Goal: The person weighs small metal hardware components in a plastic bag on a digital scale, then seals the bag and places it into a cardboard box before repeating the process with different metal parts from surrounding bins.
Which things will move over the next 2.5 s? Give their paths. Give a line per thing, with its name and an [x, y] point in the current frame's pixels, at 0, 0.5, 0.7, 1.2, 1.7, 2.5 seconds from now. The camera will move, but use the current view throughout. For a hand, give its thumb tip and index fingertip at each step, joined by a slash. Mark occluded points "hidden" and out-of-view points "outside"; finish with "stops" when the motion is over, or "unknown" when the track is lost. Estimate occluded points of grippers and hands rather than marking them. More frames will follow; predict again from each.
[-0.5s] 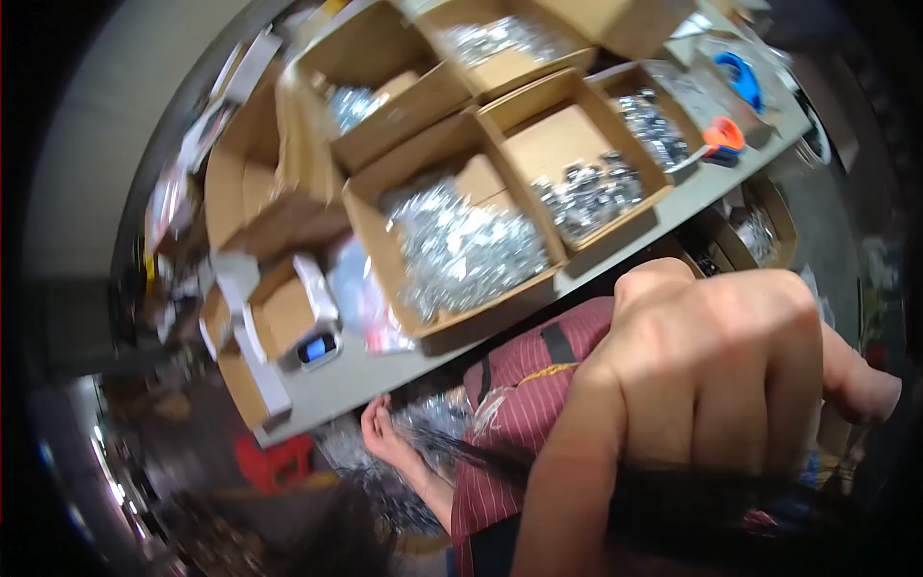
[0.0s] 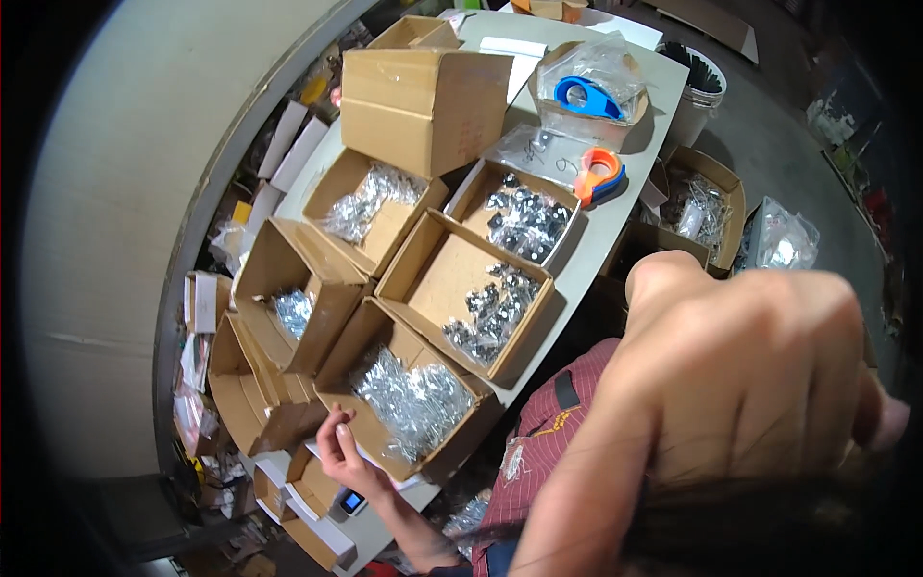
clear plastic bag with yellow-brown contents: hidden hidden hidden [303, 139] [446, 292] [445, 237]
left hand: [338, 425]/[338, 413] [300, 206]/[295, 192] [315, 184]/[315, 174] [263, 173]/[265, 166] [376, 244]/[399, 221] [385, 268]/[345, 237]
right hand: [808, 448]/[753, 492] [769, 486]/[694, 506] [694, 535]/[611, 531] [858, 483]/[812, 508] [464, 225]/[447, 233] [480, 236]/[458, 172]

